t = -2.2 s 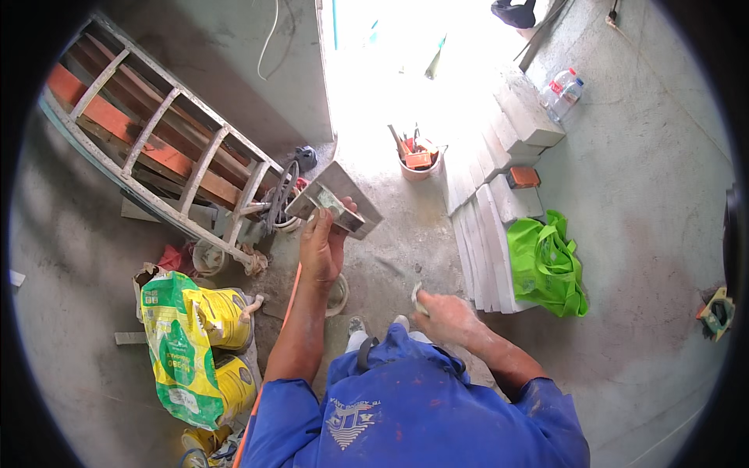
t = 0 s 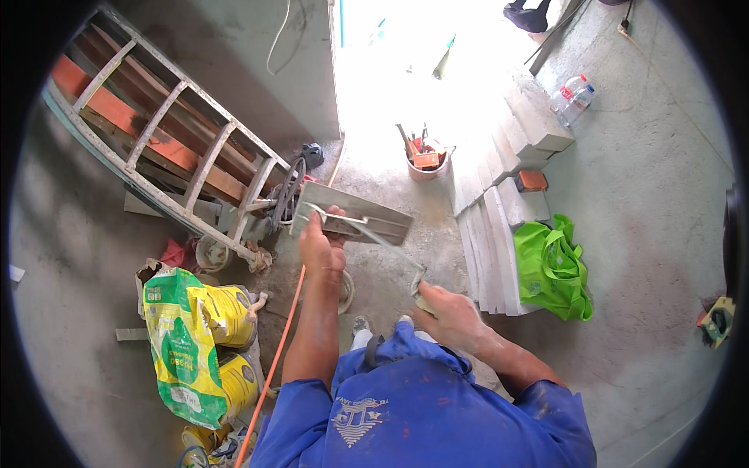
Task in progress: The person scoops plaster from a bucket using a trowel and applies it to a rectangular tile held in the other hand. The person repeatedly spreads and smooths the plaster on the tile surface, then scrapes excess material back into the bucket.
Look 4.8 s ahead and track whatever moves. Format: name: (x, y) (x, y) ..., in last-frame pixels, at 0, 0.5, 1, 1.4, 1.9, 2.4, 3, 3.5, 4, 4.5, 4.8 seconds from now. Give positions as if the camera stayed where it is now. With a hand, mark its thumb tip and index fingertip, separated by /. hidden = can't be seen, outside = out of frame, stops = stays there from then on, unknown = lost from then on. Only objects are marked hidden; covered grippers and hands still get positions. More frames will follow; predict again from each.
rectangular plastering float: (352, 216) (356, 215) (345, 244) (357, 252) (358, 247) (354, 248) (359, 253) (356, 235) (357, 234) (350, 229) (367, 226)
pointed trowel with wooden handle: (404, 257) (430, 244) (430, 249) (424, 255) (411, 277) (416, 273) (439, 242) (443, 227) (414, 264) (407, 268) (405, 261)
left hand: (311, 211)/(320, 206) (307, 207)/(322, 200) (331, 202)/(338, 210) (347, 209)/(354, 218) (352, 202)/(352, 214) (349, 201)/(342, 217) (348, 197)/(350, 216) (339, 191)/(340, 212) (338, 187)/(342, 203) (320, 190)/(328, 198) (339, 192)/(342, 194)
right hand: (418, 309)/(424, 292) (440, 301)/(450, 294) (448, 288)/(447, 293) (446, 294)/(444, 298) (427, 308)/(427, 312) (440, 293)/(432, 298) (455, 289)/(455, 263) (445, 300)/(450, 277) (427, 314)/(435, 303) (420, 314)/(427, 292) (418, 303)/(425, 285)

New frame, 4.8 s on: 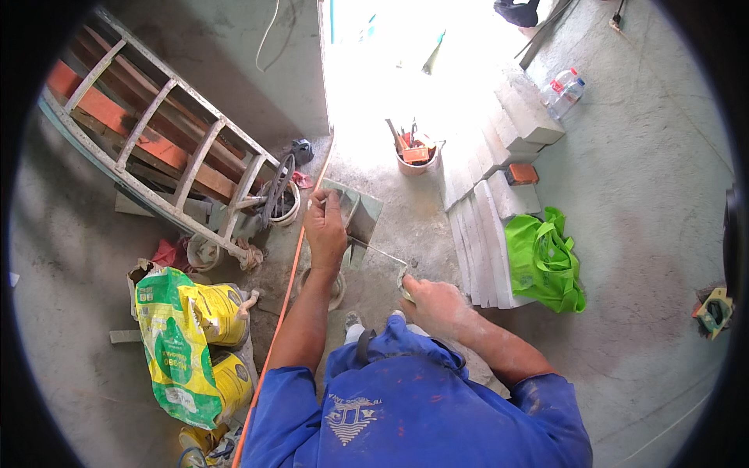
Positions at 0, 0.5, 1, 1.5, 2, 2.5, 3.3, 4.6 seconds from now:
rectangular plastering float: (352, 225) (322, 210) (341, 191) (323, 189) (308, 167) (332, 179) (366, 202) (459, 103)
pointed trowel with wooden handle: (392, 259) (384, 246) (386, 230) (377, 231) (420, 223) (401, 217) (505, 160) (511, 193)
left hand: (323, 191)/(327, 194) (299, 188)/(304, 189) (318, 170)/(323, 170) (293, 165)/(295, 164) (233, 159)/(245, 160) (255, 173)/(259, 171) (277, 185)/(287, 182) (463, 65)/(459, 66)
right hand: (406, 300)/(414, 282) (408, 291)/(413, 276) (403, 287)/(409, 265) (392, 281)/(402, 268) (420, 290)/(424, 280) (419, 275)/(422, 252) (470, 213)/(473, 197) (503, 239)/(527, 217)

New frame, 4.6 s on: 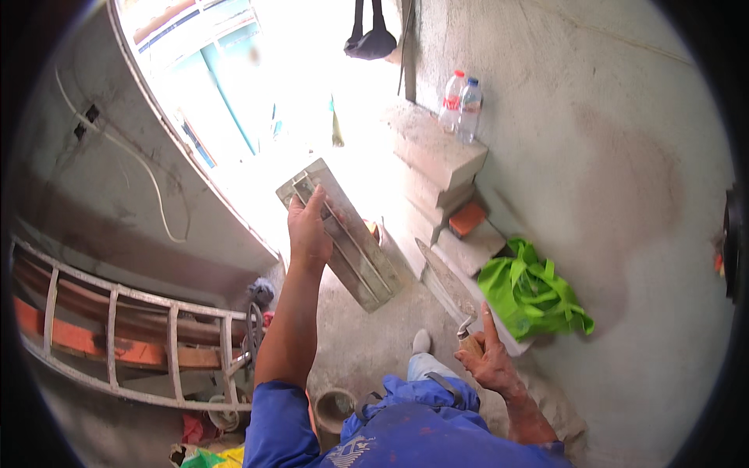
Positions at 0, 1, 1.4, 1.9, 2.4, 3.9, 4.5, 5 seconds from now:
rectangular plastering float: (341, 235) (397, 142) (399, 145) (399, 144) (400, 149) (416, 150) (415, 151) (419, 157)
pointed trowel with wooden handle: (451, 292) (420, 148) (419, 142) (416, 142) (418, 138) (419, 141) (417, 132) (416, 142)
left hand: (320, 187)/(319, 187) (400, 103)/(399, 112) (404, 107)/(401, 117) (407, 107)/(399, 110) (409, 112)/(401, 114) (413, 118)/(414, 129) stops
right hand: (459, 353)/(482, 306) (421, 179)/(429, 148) (423, 166)/(428, 142) (420, 164)/(424, 136) (417, 160)/(427, 137) (395, 144)/(428, 160) (399, 133)/(427, 148) (397, 154)/(429, 155)

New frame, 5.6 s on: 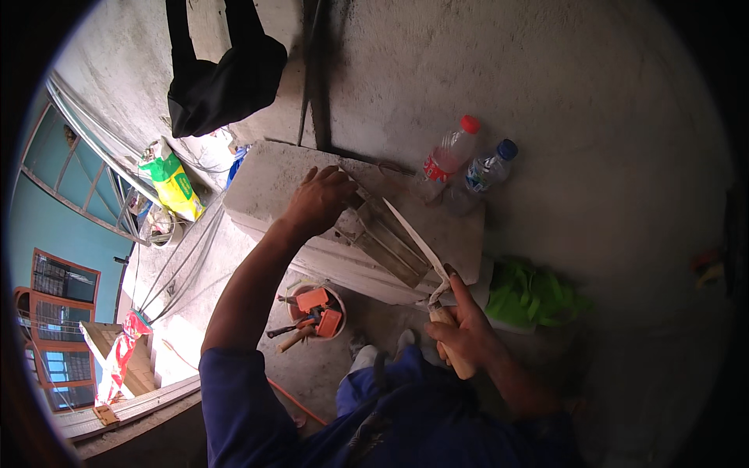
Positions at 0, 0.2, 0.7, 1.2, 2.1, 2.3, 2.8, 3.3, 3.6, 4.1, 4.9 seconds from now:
rectangular plastering float: (372, 227) (345, 202) (314, 194) (315, 197) (315, 197) (315, 197) (313, 214) (231, 294) (211, 409) outside outside
pointed trowel with wooden handle: (429, 256) (430, 264) (428, 249) (441, 274) (451, 277) (441, 275) (389, 270) (363, 298) (355, 349) (300, 421) (276, 467)
plastic bottle with red cap: (447, 157) (447, 157) (447, 157) (442, 201) (438, 165) stops
left hand: (333, 204)/(352, 183) (311, 204)/(309, 188) (314, 230)/(294, 186) (438, 252)/(439, 210) (446, 150)/(434, 116) (414, 139)/(394, 110) (299, 208)/(296, 216) (213, 299)/(237, 285) (210, 417)/(215, 404) outside outside
right hand: (429, 328)/(450, 275) (430, 338)/(448, 283) (429, 318)/(446, 262) (434, 308)/(440, 252) (468, 334)/(468, 284) (462, 335)/(459, 286) (424, 333)/(419, 272) (417, 364)/(399, 299) (413, 391)/(385, 342) (371, 443)/(320, 409) outside/(290, 453)

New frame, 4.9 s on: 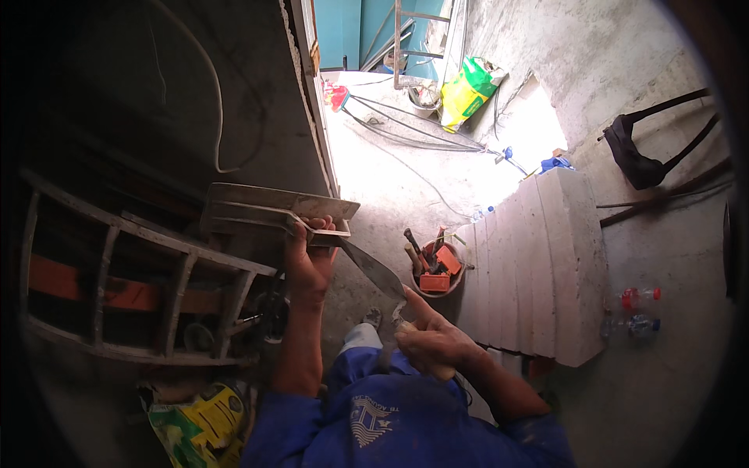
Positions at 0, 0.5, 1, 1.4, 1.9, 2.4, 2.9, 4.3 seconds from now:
rectangular plastering float: (281, 212) (285, 211) (315, 212) (304, 211) (277, 222) (344, 217) (348, 218) (332, 467)
pointed trowel with wooden handle: (385, 281) (387, 277) (382, 279) (377, 277) (409, 271) (394, 282) (405, 248) (278, 317)
left hand: (294, 224)/(310, 219) (303, 218)/(318, 211) (318, 220)/(334, 220) (307, 216)/(326, 212) (282, 225)/(301, 225) (328, 221)/(336, 220) (347, 246)/(345, 239) (339, 465)/(337, 462)
right hand: (404, 341)/(403, 291) (403, 342)/(410, 283) (408, 341)/(406, 284) (393, 348)/(399, 289) (418, 337)/(424, 277) (406, 335)/(418, 284) (404, 318)/(417, 262) (327, 336)/(299, 308)

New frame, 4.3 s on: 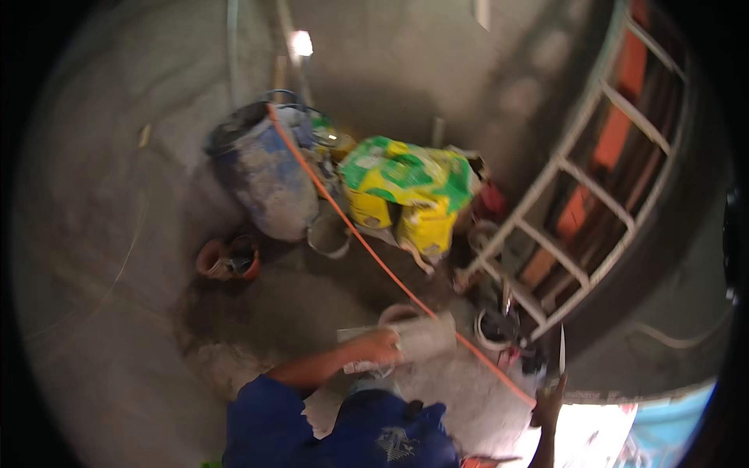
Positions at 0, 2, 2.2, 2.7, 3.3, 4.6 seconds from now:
rectangular plastering float: (398, 342) (420, 308) (420, 300) (422, 302) (421, 310) (424, 371)
pointed trowel with wooden handle: (562, 360) (473, 326) (465, 331) (471, 346) (472, 362) (463, 393)
left hand: (403, 354)/(399, 348) (404, 323)/(397, 323) (407, 323)/(401, 320) (407, 327)/(402, 319) (404, 337)/(405, 326) (431, 365)/(435, 353)
right hand: (536, 394)/(559, 376) (450, 370)/(482, 346) (441, 377)/(473, 349) (464, 393)/(494, 361) (474, 407)/(492, 371) (447, 433)/(480, 406)

